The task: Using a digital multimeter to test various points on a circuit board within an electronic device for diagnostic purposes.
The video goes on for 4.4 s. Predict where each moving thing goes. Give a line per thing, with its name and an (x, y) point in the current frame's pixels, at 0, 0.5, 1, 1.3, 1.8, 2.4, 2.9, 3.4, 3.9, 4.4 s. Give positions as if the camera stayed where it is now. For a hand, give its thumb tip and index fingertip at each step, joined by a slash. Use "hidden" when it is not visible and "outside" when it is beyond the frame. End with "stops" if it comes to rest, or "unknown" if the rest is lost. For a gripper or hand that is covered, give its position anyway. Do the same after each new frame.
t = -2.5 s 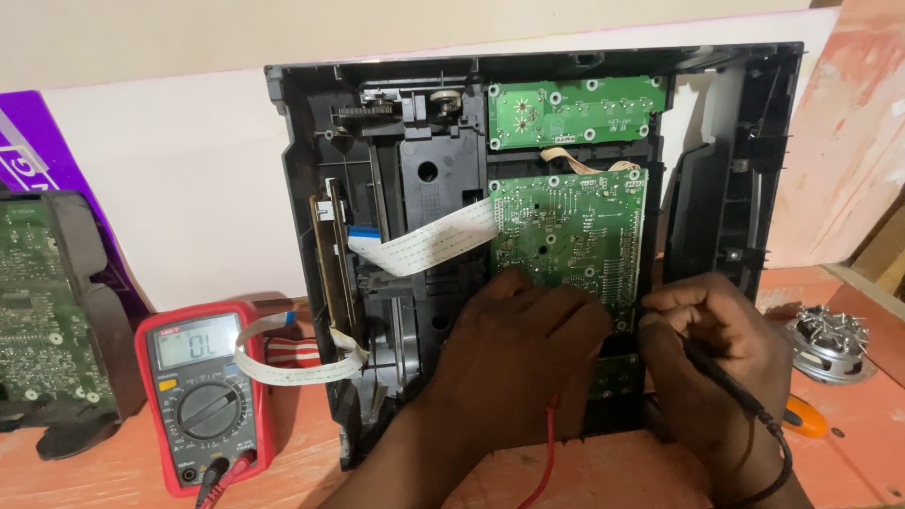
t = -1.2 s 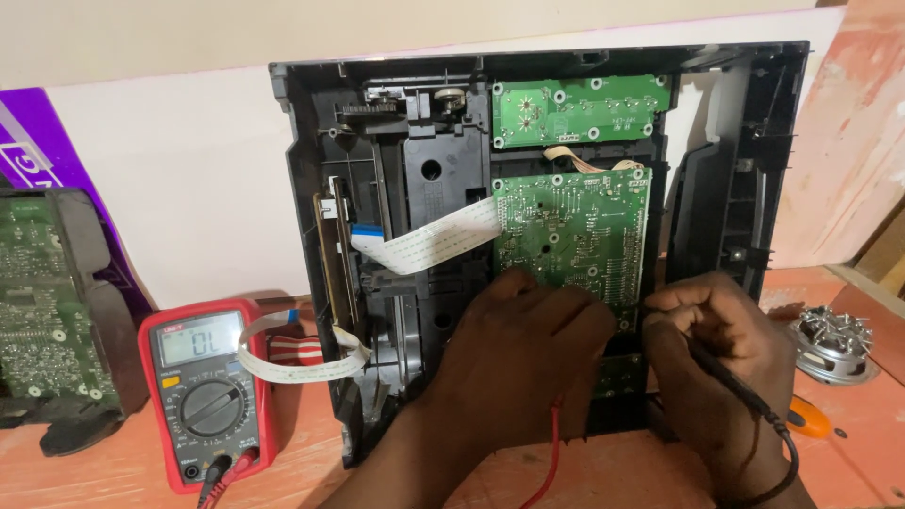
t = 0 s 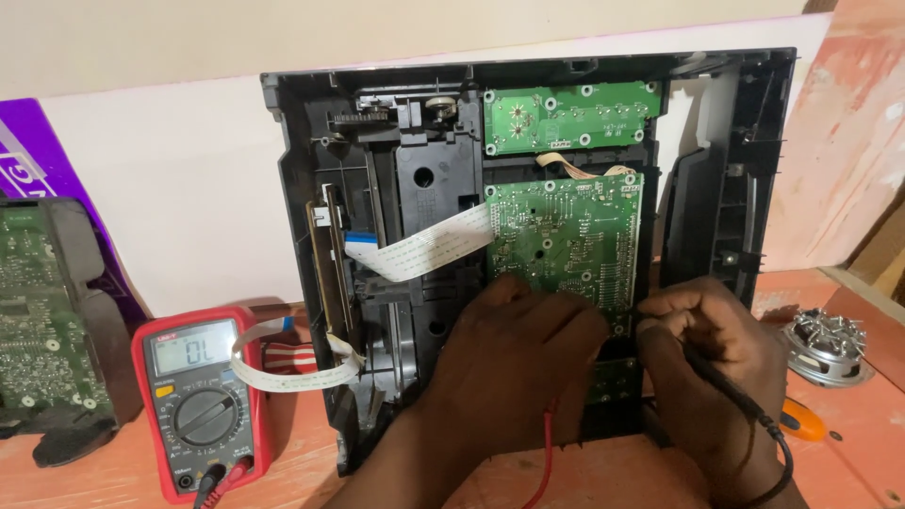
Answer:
red multimeter probe: (550, 406) (551, 408) (553, 408) (551, 409) (553, 410) (554, 410) (555, 326) (544, 321) (528, 354) (511, 333)
black multimeter probe: (711, 373) (717, 377) (715, 376) (715, 375) (717, 375) (715, 374) (710, 365) (709, 366) (701, 279) (653, 221)
left hand: (553, 371)/(580, 359) (560, 363)/(579, 355) (550, 369)/(577, 358) (559, 374)/(579, 359) (573, 364)/(579, 366) (567, 368)/(581, 360) (572, 308)/(585, 304) (559, 291)/(568, 295) (565, 300)/(557, 281) (516, 261)/(538, 270)
right hand: (659, 327)/(646, 315) (661, 328)/(649, 318) (662, 333)/(647, 325) (663, 329)/(648, 323) (661, 327)/(648, 319) (666, 334)/(650, 316) (667, 318)/(665, 304) (668, 321)/(668, 311) (649, 257)/(654, 226) (589, 209)/(584, 174)

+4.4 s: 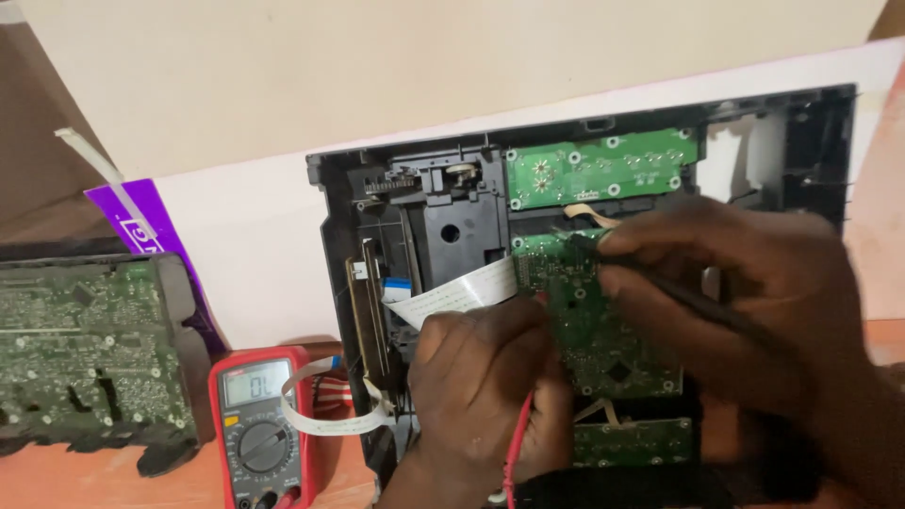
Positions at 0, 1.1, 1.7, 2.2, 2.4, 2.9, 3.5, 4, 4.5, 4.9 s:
red multimeter probe: (529, 403) hidden hidden hidden hidden outside outside (555, 508) (549, 508) outside
black multimeter probe: (676, 293) (699, 345) (678, 360) (671, 366) stops
left hand: (533, 334)/(556, 342) (605, 465)/(602, 474) (594, 436)/(596, 456) (591, 445)/(592, 449) (591, 445)/(593, 452) (575, 441)/(588, 439) (571, 440)/(584, 434) (570, 436)/(582, 437) (562, 442)/(582, 436) (547, 452)/(573, 445)
right hand: (610, 280)/(607, 245) (628, 353)/(624, 361) (619, 373)/(613, 374) (615, 385)/(604, 387) (607, 387)/(606, 395) (610, 389)/(615, 400) (612, 390)/(615, 402) (613, 393)/(623, 404) (613, 391)/(615, 398) (607, 395)/(629, 402)

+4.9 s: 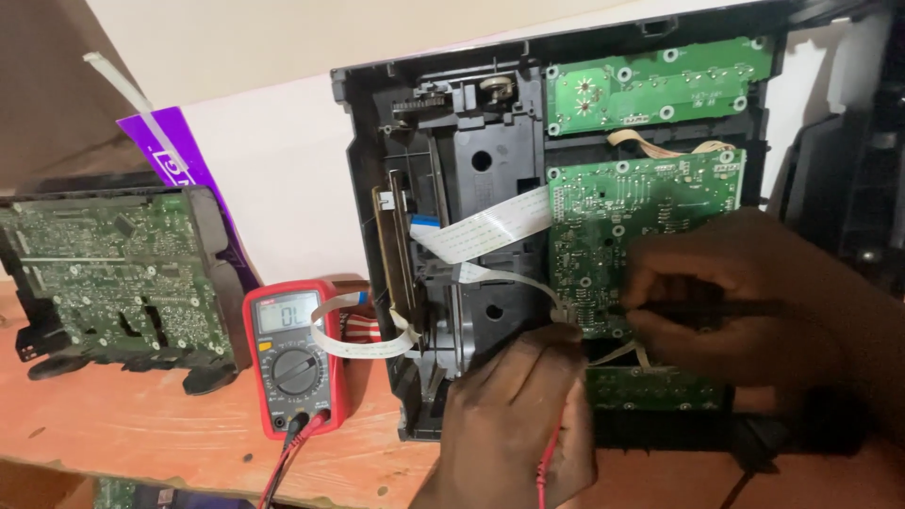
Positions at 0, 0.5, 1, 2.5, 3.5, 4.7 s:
red multimeter probe: (552, 444) (542, 466) (541, 462) (524, 450) (523, 454) (518, 453)
black multimeter probe: (700, 307) (686, 330) stops
left hand: (563, 371)/(590, 365) (552, 395)/(574, 377) (531, 438)/(574, 399) (530, 400)/(553, 397) (521, 416)/(547, 410) (523, 396)/(545, 399)
right hand: (630, 328)/(653, 337) (631, 344)/(615, 326) (633, 337)/(639, 337) (625, 336)/(632, 334) stops

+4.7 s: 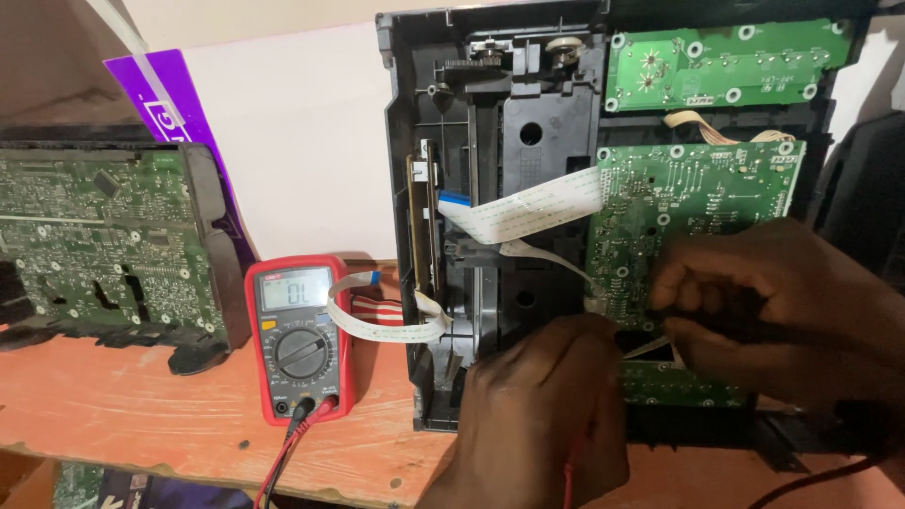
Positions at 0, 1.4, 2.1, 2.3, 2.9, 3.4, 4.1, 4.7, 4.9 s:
left hand: (580, 385)/(609, 388) (590, 382)/(614, 384) (583, 386)/(607, 386) (583, 389)/(608, 387) (582, 388)/(614, 385) (585, 385)/(608, 384) (579, 391)/(606, 390) (576, 395)/(597, 406) (583, 385)/(606, 384)

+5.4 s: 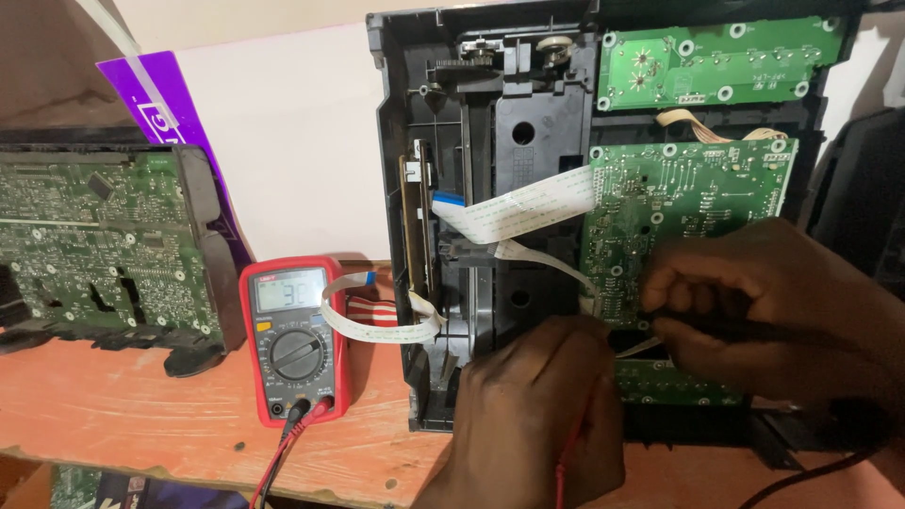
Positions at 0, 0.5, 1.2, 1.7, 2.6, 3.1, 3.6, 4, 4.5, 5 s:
red multimeter probe: (574, 433) (574, 438) (573, 438) (572, 437) (570, 449) (569, 450) (570, 451) (569, 452) (566, 463) (567, 463)
left hand: (584, 382)/(602, 381) (572, 396)/(592, 399) (581, 384)/(608, 378) (583, 379)/(604, 374) (585, 379)/(608, 385) (587, 381)/(610, 377) (573, 388)/(605, 385) (582, 375)/(608, 374) (582, 370)/(603, 376) (592, 367)/(608, 368)

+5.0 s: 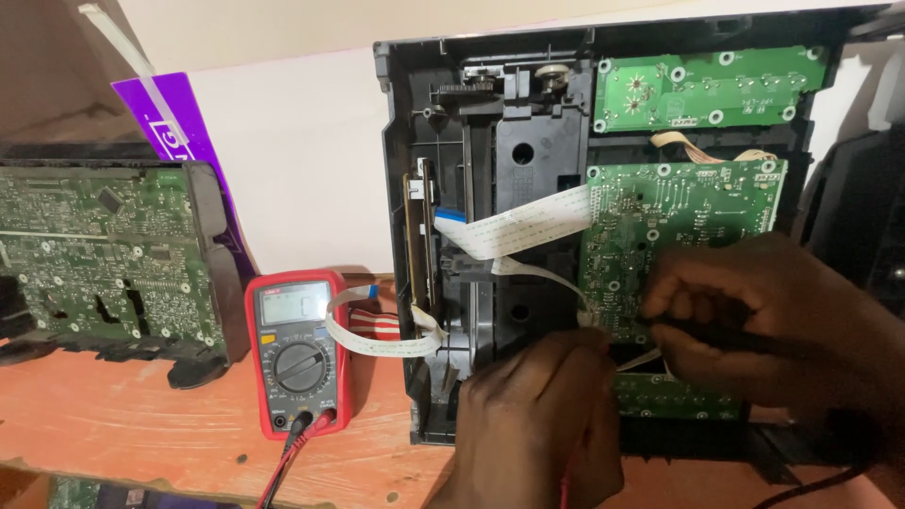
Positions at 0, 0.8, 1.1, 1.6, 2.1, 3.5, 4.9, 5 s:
red multimeter probe: (568, 474) (569, 446) (570, 434) (639, 402) (662, 312) (643, 396) stops
black multimeter probe: (717, 336) (823, 280) (813, 291) (811, 310) (830, 306) (823, 324) (832, 311) (831, 311)
left hand: (592, 379)/(608, 380) (592, 411)/(629, 380) (628, 353)/(644, 305) (693, 333)/(695, 315) (651, 346)/(696, 307) (638, 367)/(699, 289) (675, 304)/(703, 269) (682, 297)/(704, 268)
right hand: (654, 337)/(661, 336) (747, 250)/(759, 225) (733, 248)/(749, 234) (762, 266)/(788, 237) (779, 258)/(818, 236) (769, 270)/(779, 253) (785, 258)/(809, 241) (784, 259)/(805, 242)

